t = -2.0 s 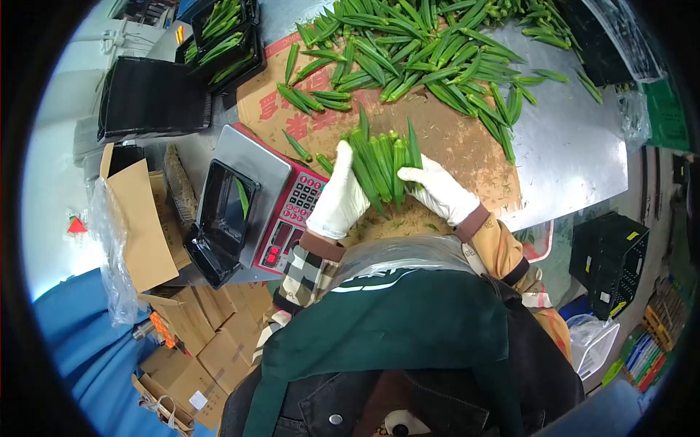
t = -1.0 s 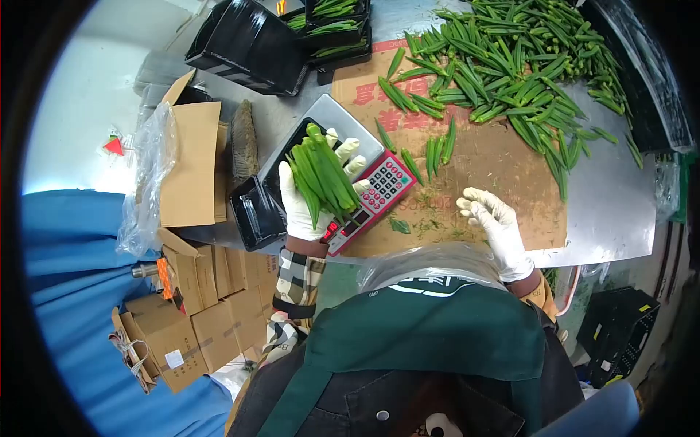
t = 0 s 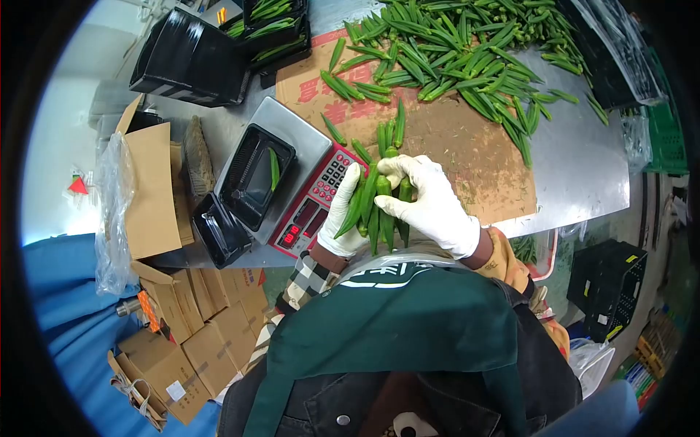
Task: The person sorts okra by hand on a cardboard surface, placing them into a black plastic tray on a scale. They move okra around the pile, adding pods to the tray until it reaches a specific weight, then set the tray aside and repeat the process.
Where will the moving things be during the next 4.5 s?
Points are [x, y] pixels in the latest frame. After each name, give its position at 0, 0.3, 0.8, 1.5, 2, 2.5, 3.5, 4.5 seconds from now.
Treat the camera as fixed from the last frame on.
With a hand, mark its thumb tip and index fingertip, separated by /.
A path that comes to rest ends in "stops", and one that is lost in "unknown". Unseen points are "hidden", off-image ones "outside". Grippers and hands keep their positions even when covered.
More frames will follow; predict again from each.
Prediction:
bunch of okra pods: [372, 205] [345, 190] [265, 168] stops
okra pod: [405, 205] [463, 182] hidden hidden hidden hidden hidden hidden
okra pod: hidden [403, 186] [403, 186] [415, 193] [363, 176] [361, 174] [347, 174] hidden
pair of okra pods: [385, 135] [385, 135] [385, 135] [385, 135] [385, 135] [381, 139] [370, 198] hidden
left hand: [348, 166]/[393, 167] [307, 160]/[372, 150] [249, 153]/[236, 141] [410, 213]/[412, 201] [370, 188]/[373, 183] [371, 186]/[374, 180] [358, 179]/[372, 170] [209, 199]/[201, 190]
right hand: [385, 203]/[385, 169] [468, 171]/[463, 140] [446, 200]/[447, 175] [413, 198]/[410, 190] [374, 156]/[392, 147] [399, 153]/[401, 150] [381, 203]/[375, 210] [406, 183]/[400, 183]

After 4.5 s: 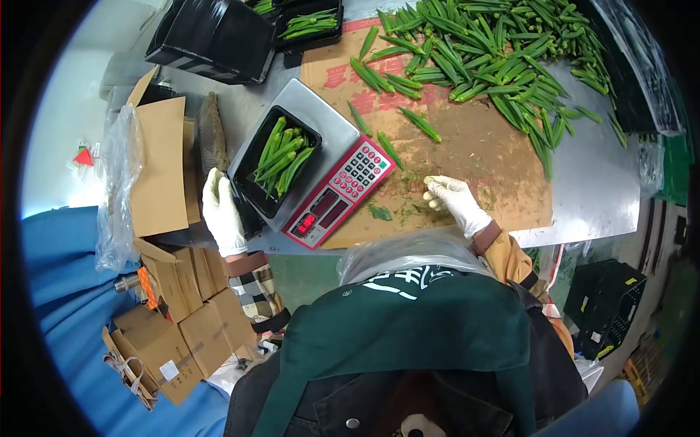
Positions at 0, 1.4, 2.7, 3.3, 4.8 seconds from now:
black plastic tray: [276, 161] [318, 66] outside stops
black plastic tray: [243, 213] [243, 213] [243, 213] [222, 212] [261, 143]
bunch of okra pods: [281, 156] [320, 60] outside stops
left hand: [223, 181]/[215, 170] [300, 92]/[304, 90] [197, 184]/[183, 192] [232, 205]/[243, 216] [462, 24]/[445, 6]
right hand: [430, 183]/[424, 182] [448, 183]/[439, 188] [447, 179]/[439, 190] [447, 179]/[438, 187] [482, 43]/[491, 26]

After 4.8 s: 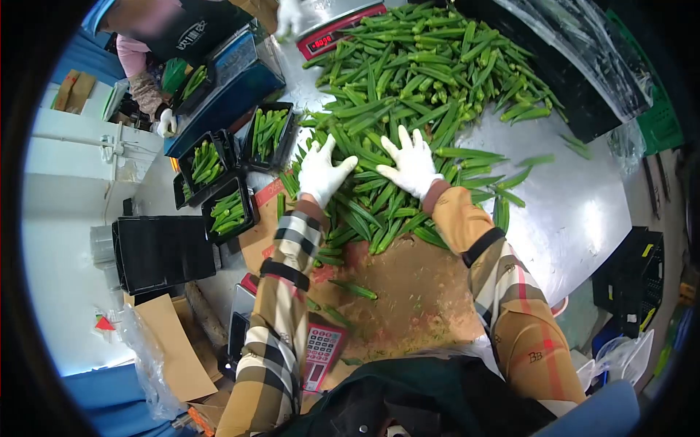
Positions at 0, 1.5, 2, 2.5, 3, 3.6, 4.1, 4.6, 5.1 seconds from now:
left hand: [351, 159]/[329, 139] [340, 381]/[320, 370] [344, 399]/[325, 393] [352, 421]/[341, 416] [373, 423]/[361, 418] [402, 374]/[393, 366] [413, 360]/[404, 347] [391, 365]/[385, 354] [387, 367]/[381, 357]
right hand: [381, 168]/[385, 136] [384, 329]/[377, 316] [313, 395]/[297, 387] [321, 385]/[310, 372] [432, 270]/[439, 241] [470, 314]/[468, 305] [457, 336]/[454, 325] [439, 315]/[433, 307] [514, 323]/[522, 314]

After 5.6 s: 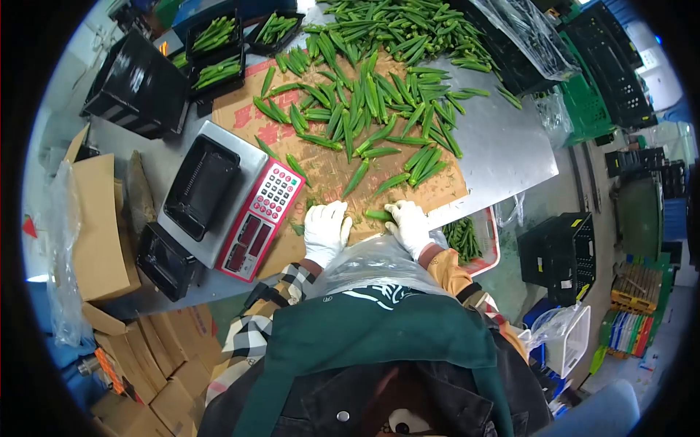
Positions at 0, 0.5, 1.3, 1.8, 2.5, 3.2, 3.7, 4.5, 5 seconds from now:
okra pod: [380, 215] [389, 214] [387, 211] [388, 211] [385, 209] [384, 204] [384, 206] [388, 203] [389, 203]
left hand: [349, 221]/[344, 205] [348, 221]/[344, 206] [362, 171]/[364, 143] [361, 127]/[351, 111] [381, 213]/[380, 198] [372, 224]/[374, 211] stops

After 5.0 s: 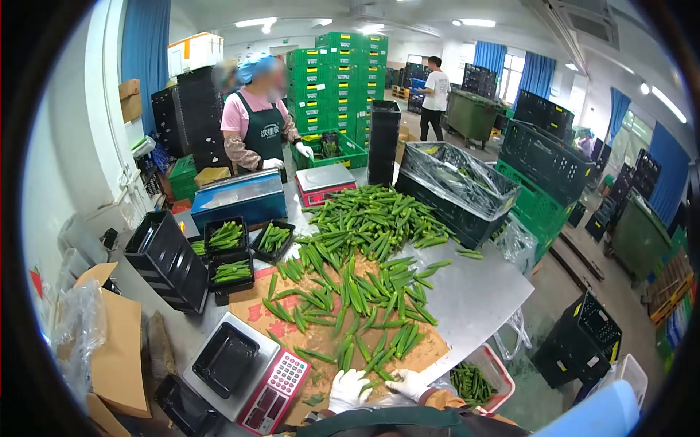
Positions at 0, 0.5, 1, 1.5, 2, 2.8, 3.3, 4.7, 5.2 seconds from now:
bunch of okra pods: hidden hidden hidden hidden hidden hidden hidden [416, 336] [401, 319]
okra pod: [385, 375] [385, 377] [428, 356] [463, 356] [428, 363] [420, 364] [415, 365] hidden hidden
left hand: [370, 391]/[369, 381] [366, 383]/[363, 375] [403, 382]/[404, 369] [361, 311]/[360, 315] [371, 305]/[368, 308] [437, 340]/[434, 334] [392, 329]/[390, 318] [374, 325]/[372, 325] [370, 338]/[363, 337]
right hand: [384, 383]/[390, 379] [388, 386]/[388, 381] [423, 363]/[423, 361] [456, 363]/[456, 363] [420, 367]/[422, 367] [406, 371]/[407, 370] [409, 369]/[409, 368] [409, 341]/[418, 332] [394, 330]/[412, 317]

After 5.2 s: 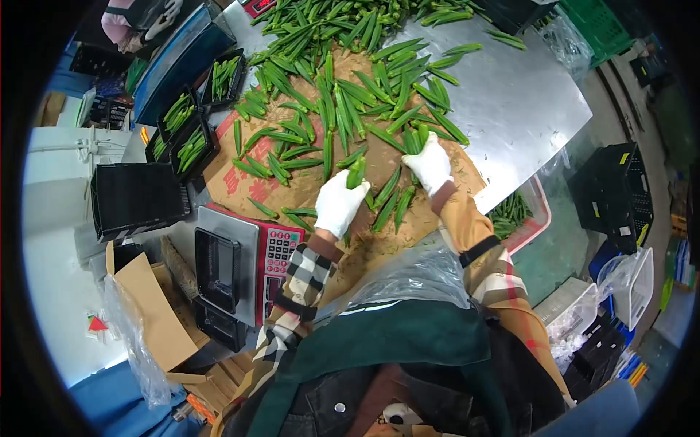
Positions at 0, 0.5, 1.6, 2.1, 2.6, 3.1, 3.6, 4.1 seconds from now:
bunch of okra pods: [413, 140] [393, 218] [410, 218] [442, 217] [380, 224] [323, 237] [219, 265] [215, 270]
small handful of okra pods: [357, 172] hidden [366, 193] [384, 199] hidden hidden hidden hidden
left hand: [368, 183]/[359, 182] [383, 139]/[387, 132] [373, 210]/[362, 200] [394, 211]/[392, 197] [376, 227]/[390, 202] [281, 239]/[332, 197] [202, 266]/[191, 257] [193, 306]/[189, 303]
right hand: [405, 159]/[430, 134] [406, 226]/[392, 200] [418, 230]/[415, 208] [437, 223]/[435, 211] [389, 256]/[391, 206] [410, 228]/[401, 208] [414, 227]/[410, 218] [416, 212]/[413, 212]

